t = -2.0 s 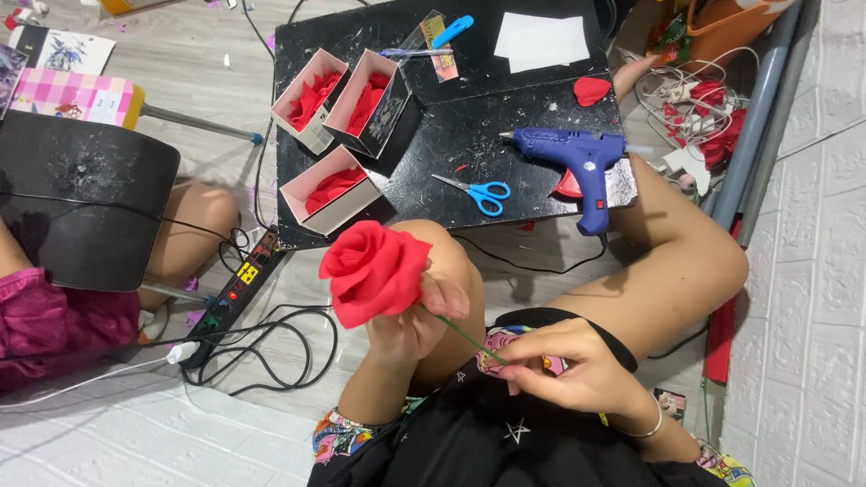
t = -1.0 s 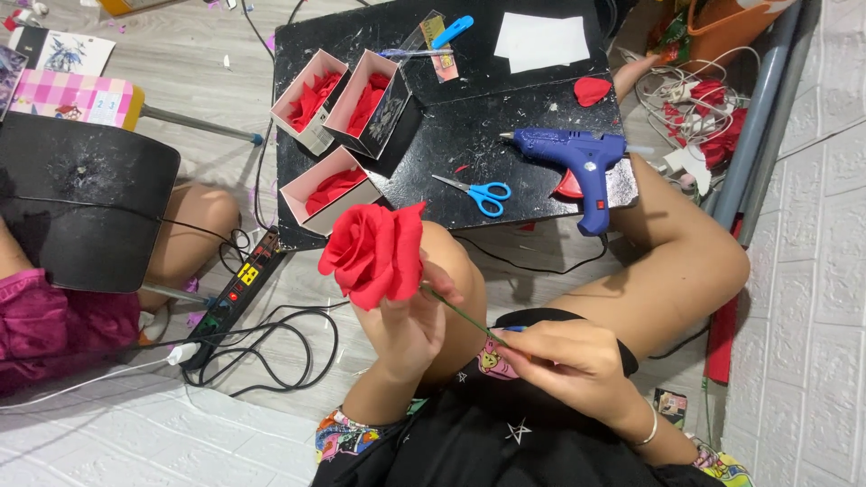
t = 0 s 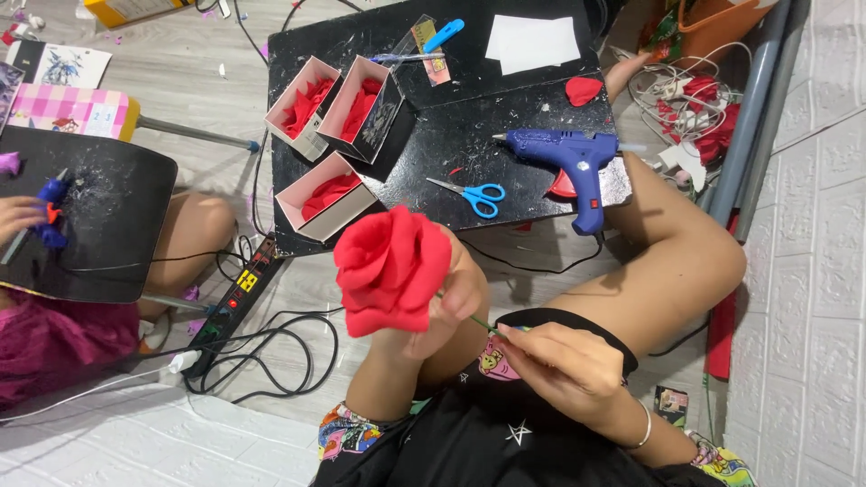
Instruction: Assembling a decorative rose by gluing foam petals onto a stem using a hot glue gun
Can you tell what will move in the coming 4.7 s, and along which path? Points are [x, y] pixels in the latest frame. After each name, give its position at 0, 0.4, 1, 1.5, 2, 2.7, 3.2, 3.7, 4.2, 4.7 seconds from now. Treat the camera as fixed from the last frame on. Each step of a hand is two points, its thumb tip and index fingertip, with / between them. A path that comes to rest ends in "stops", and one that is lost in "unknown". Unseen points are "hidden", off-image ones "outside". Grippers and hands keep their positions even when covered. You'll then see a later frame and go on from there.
red foam rose on green stem: [391, 271] [365, 319] [514, 141] [467, 214] [434, 191] stops
blue-handled scissors: [471, 195] [471, 195] [471, 195] [471, 195] [471, 195] [507, 180] [491, 214] [518, 234] hidden hidden
red foam petal: hidden hidden hidden hidden hidden [299, 154] [279, 150] [354, 212] [360, 207] [435, 233]
left hand: [414, 273]/[417, 274] [345, 305]/[421, 300] [226, 322]/[197, 297] [316, 179]/[319, 167] [316, 185]/[319, 183] [301, 164]/[308, 148] [284, 154]/[284, 148] [328, 240]/[329, 205] [338, 235]/[328, 224] [355, 243]/[353, 219]
right hand: [504, 344]/[506, 326] [494, 363]/[499, 345] [492, 236]/[501, 232] [453, 268]/[461, 266] [473, 190]/[468, 167] [487, 170]/[492, 168] [475, 207]/[471, 197] [487, 207]/[459, 193] [470, 271]/[464, 193] [488, 267]/[456, 223]

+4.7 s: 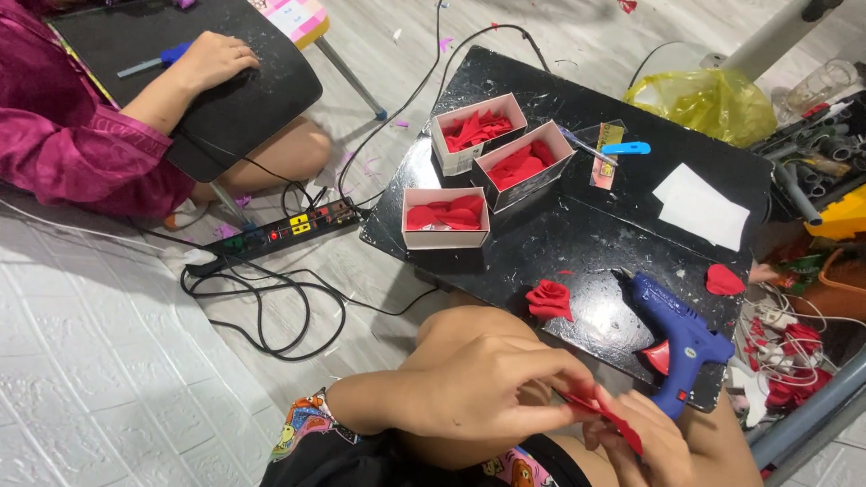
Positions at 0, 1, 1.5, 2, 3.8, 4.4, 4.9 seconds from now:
blue-handled scissors: hidden hidden outside outside [697, 473] [683, 455] [707, 468]
red foam petal: [605, 417] [659, 438] [679, 418] [641, 475] [614, 392] [629, 412] [641, 451]
left hand: [566, 415]/[581, 390] [616, 439]/[645, 429] [634, 420]/[671, 420] [604, 451]/[635, 440] outside [594, 414]/[652, 409] [585, 427]/[656, 429]
right hand: [596, 448]/[597, 391] [662, 419]/[650, 432] outside outside/[646, 438] outside [683, 455]/[663, 434] [678, 462]/[650, 426]

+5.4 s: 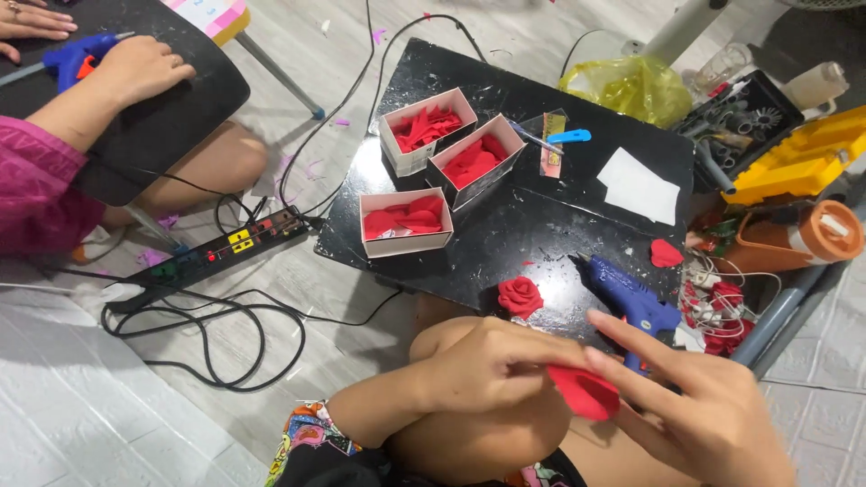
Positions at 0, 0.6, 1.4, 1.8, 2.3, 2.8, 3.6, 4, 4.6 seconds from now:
blue-handled scissors: [649, 375] [662, 432] [667, 434] [669, 435] [684, 401] [644, 421] [563, 460] [629, 468] [696, 476]
red foam petal: [585, 392] [559, 360] [584, 387] [592, 435] [624, 383] [646, 389] [493, 481] outside [666, 476]
left hand: [537, 380]/[583, 362] [534, 366]/[584, 343] [548, 388]/[610, 369] [582, 429]/[634, 416] unknown
right hand: [623, 402]/[593, 357] [626, 439]/[632, 414] [632, 434]/[639, 379] [627, 443]/[611, 421] [630, 400]/[630, 383] [643, 399]/[638, 374] outside/[480, 469] outside [669, 467]/[640, 431]

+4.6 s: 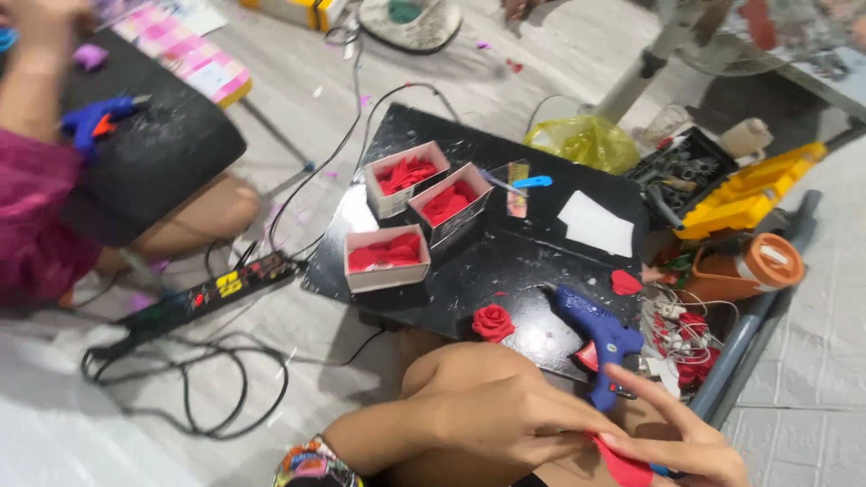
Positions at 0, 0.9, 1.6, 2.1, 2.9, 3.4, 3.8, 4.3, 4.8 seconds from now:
blue-handled scissors: [658, 468] [642, 440] [646, 452] [648, 460] [648, 441] [660, 439] [671, 436] [683, 431] [714, 458]
red foam petal: [624, 464] [256, 174] [546, 465] [593, 459] [601, 450] [624, 418] [640, 425] [614, 433] [585, 419]
left hand: [575, 453]/[611, 442] [262, 186]/[220, 171] [522, 480]/[575, 462] [551, 449]/[585, 442] [564, 433]/[602, 431] [587, 416]/[628, 396] [576, 423]/[631, 408] [577, 422]/[617, 406] [578, 414]/[597, 394]
right hand: [634, 463]/[605, 432] [600, 438]/[593, 402] [628, 438]/[604, 407] [604, 452]/[609, 406] [599, 440]/[593, 418] [640, 465]/[660, 441] [626, 425]/[626, 415] [629, 425]/[616, 400] [646, 461]/[650, 425]

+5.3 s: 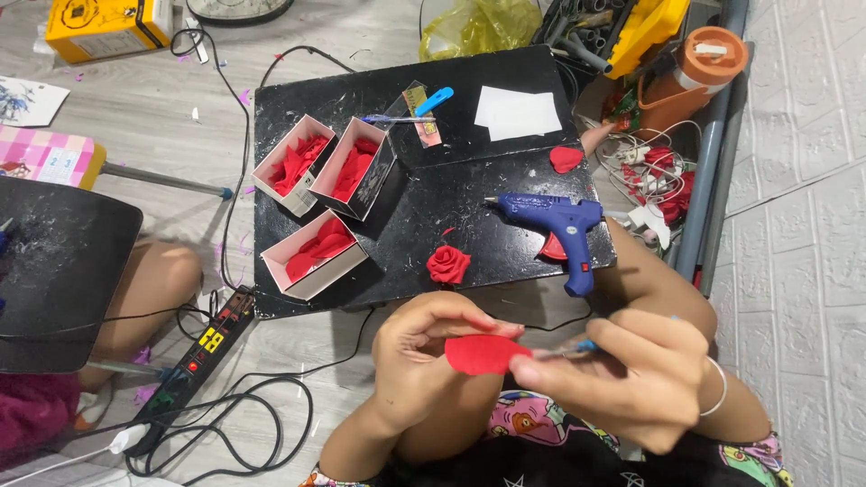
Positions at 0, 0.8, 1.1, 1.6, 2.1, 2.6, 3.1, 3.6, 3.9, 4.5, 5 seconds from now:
blue-handled scissors: [575, 349] [597, 414] [565, 332] [567, 339] [570, 346] [574, 346] [579, 358] [585, 369] [588, 376] [601, 370] hidden
red foam petal: [484, 354] [473, 342] [488, 377] [474, 351] [492, 353] [502, 376] [491, 365] [489, 365] [472, 326] [462, 339] [493, 367]
left hand: [490, 350]/[485, 325] [476, 347]/[474, 297] [484, 353]/[469, 300] [470, 344]/[448, 277] [480, 340]/[456, 287] [492, 364]/[478, 298] [483, 354]/[453, 285] [477, 353]/[458, 295] [463, 328]/[442, 266] [463, 340]/[436, 288] [480, 357]/[459, 303]
right hand: [551, 359]/[527, 352] [528, 414]/[541, 421] [529, 361]/[488, 336] [542, 397]/[529, 381] [524, 352]/[515, 344] [532, 364]/[502, 346] [533, 375]/[494, 322] [511, 342]/[494, 332] [548, 373]/[539, 361] [547, 389]/[546, 361] [515, 356]/[508, 341]

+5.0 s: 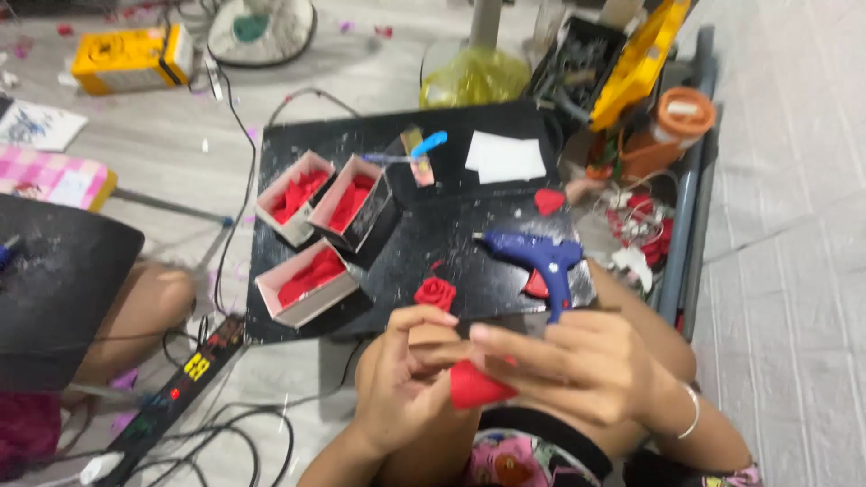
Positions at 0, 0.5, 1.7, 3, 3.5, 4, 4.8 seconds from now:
blue-handled scissors: hidden hidden hidden [532, 344] [570, 373] [566, 347] [544, 393]
red foam petal: [479, 384] [472, 357] [459, 376] [445, 356] [448, 355] [477, 367] [456, 344]
left hand: [467, 375]/[447, 321] [467, 349]/[442, 290] [452, 369]/[457, 345] [457, 353]/[460, 335] [465, 364]/[471, 345] [485, 355]/[486, 342] [450, 344]/[436, 322]
right hand: [500, 373]/[493, 358] [518, 373]/[497, 305] [483, 371]/[444, 336] [492, 339]/[467, 340] [528, 390]/[519, 421] [513, 342]/[512, 363] [526, 399]/[548, 370]

